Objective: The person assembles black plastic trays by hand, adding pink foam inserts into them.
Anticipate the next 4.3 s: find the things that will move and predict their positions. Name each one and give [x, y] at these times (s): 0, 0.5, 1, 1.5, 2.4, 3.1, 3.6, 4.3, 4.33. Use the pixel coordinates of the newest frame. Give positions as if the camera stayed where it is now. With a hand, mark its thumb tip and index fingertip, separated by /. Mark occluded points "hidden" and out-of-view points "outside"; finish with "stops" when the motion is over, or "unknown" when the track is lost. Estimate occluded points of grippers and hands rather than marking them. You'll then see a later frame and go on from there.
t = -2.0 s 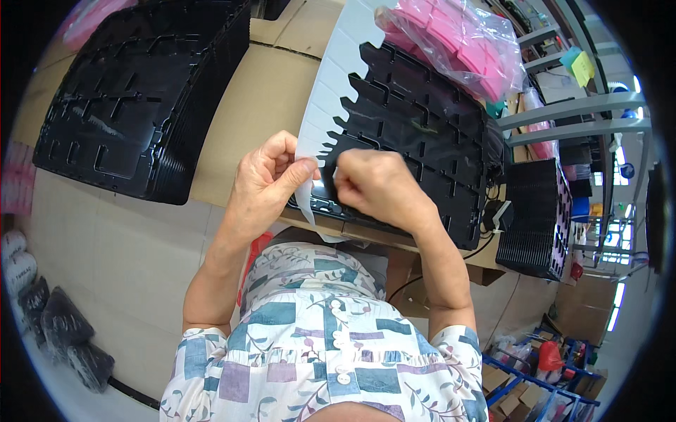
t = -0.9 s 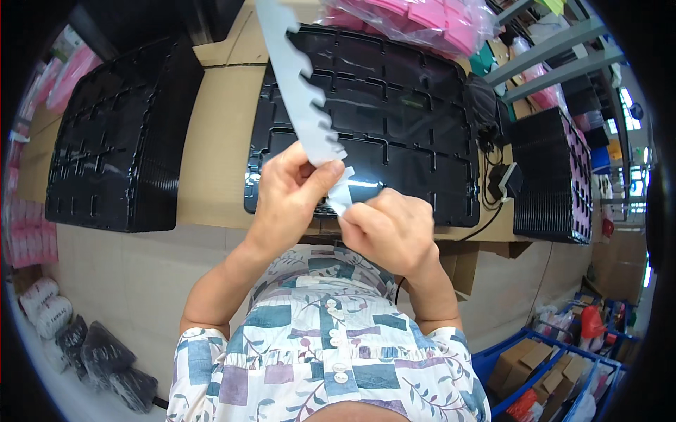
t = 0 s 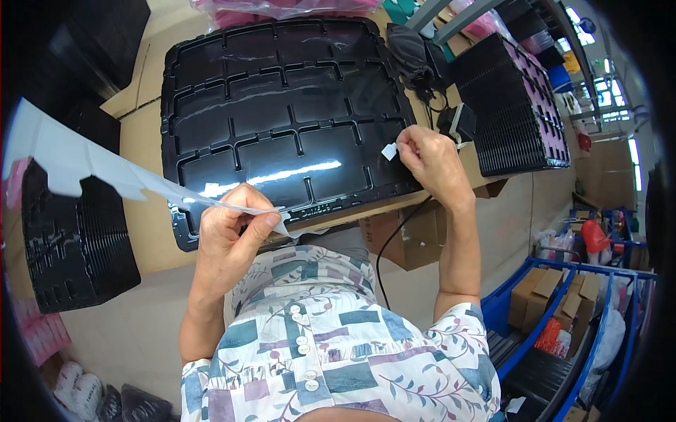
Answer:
white notched tape strip: [127, 177] [140, 206] [189, 137] [268, 104] [106, 160] [127, 190] [143, 119] [162, 106] [165, 110]
small white tape tab: [390, 152] [387, 154] [398, 193] hidden hidden hidden hidden hidden hidden
small white tape tab: hidden hidden hidden [315, 172] [356, 48] [350, 51] [348, 47] [369, 47] [369, 45]
left hand: [278, 215]/[271, 221] [279, 216]/[270, 223] [290, 193]/[293, 189] [302, 176]/[303, 166] [285, 198]/[282, 211] [285, 203]/[280, 216] [287, 197]/[288, 203] [281, 192]/[285, 194] [280, 192]/[284, 193]
right hand: [404, 144]/[410, 145] [397, 149]/[402, 147] [400, 172]/[399, 169] [316, 173]/[319, 167] [363, 40]/[366, 42] [356, 47]/[358, 44] [354, 43]/[357, 42] [377, 42]/[384, 44] [377, 39]/[384, 43]

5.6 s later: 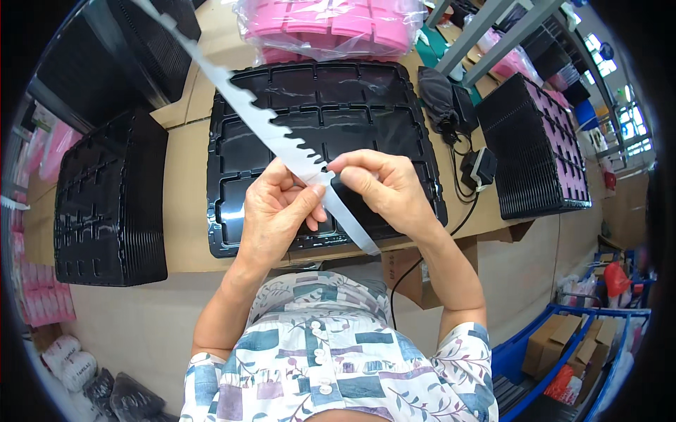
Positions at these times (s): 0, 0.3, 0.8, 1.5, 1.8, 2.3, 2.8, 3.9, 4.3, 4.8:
white notched tape strip: [266, 129] [284, 121] [131, 162] [135, 249] [130, 218] [146, 271] [80, 263] [78, 158] stops
small white tape tab: hidden [333, 185] [302, 134] [256, 96] [256, 97] hidden hidden hidden hidden hidden
left hand: [320, 186]/[320, 177] [322, 179]/[320, 170] [255, 227]/[253, 232] [244, 242]/[239, 250] [240, 244]/[236, 252] [244, 247]/[237, 254] [124, 274]/[113, 259] [297, 66]/[306, 48] [298, 63]/[303, 55] [304, 54]/[310, 40]
right hand: [344, 174]/[334, 171] [338, 186]/[345, 184] [314, 129]/[319, 131] [258, 94]/[269, 91] [262, 94]/[270, 91] [242, 93]/[254, 90] [478, 225]/[477, 226] [452, 277]/[457, 274] [481, 184]/[476, 175] [346, 25]/[354, 22]

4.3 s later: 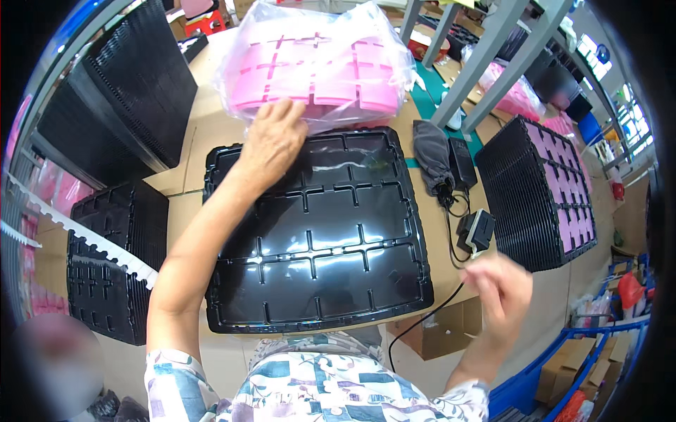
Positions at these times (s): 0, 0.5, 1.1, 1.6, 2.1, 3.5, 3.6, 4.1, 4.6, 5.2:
pink foam insert sheet: [315, 72] [318, 65] [315, 70] [319, 73] [308, 61] [310, 157] [313, 180] [318, 217] [318, 222] [313, 223]
left hand: [294, 137]/[299, 126] [301, 123]/[306, 107] [314, 137]/[313, 119] [323, 136]/[327, 109] [248, 60]/[266, 65] [205, 197]/[212, 204] [211, 233]/[212, 229] [222, 290]/[223, 278] [224, 297]/[226, 291] [234, 301]/[233, 292]
right hand: [474, 274]/[470, 267] [345, 86]/[353, 81] [346, 88]/[350, 82] [343, 43]/[348, 49] [345, 42]/[353, 40] [411, 185]/[400, 192] [416, 211]/[408, 219] [421, 260]/[429, 245] [423, 265]/[429, 253] [428, 267]/[433, 256]

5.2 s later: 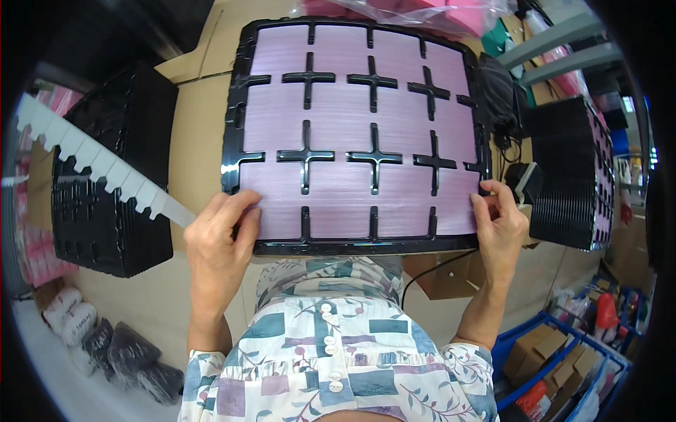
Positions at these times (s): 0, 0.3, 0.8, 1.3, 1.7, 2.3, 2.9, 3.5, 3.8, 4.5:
black plastic tray: [357, 124] [357, 124] [357, 124] [357, 124] [357, 124] [357, 124] [357, 124] [355, 121] [368, 109] [596, 174]
pink foam insert sheet: [355, 121] [353, 120] [359, 122] [361, 122] [360, 119] [360, 119] [360, 119] [356, 117] [368, 106] [598, 174]
left hand: [250, 212]/[250, 200] [251, 209]/[250, 195] [243, 208]/[245, 197] [245, 210]/[247, 198] [248, 212]/[251, 192] [289, 143]/[280, 110] [284, 59]/[282, 47] [235, 134]/[219, 126] [234, 128]/[217, 132] [581, 137]/[571, 124]
right hand: [477, 196]/[484, 186] [476, 194]/[486, 183] [472, 198]/[481, 188] [474, 197]/[482, 186] [471, 209]/[483, 193] [470, 161]/[478, 137] [432, 77]/[437, 54] [464, 111]/[481, 115] [484, 112]/[499, 124] [546, 218]/[580, 207]

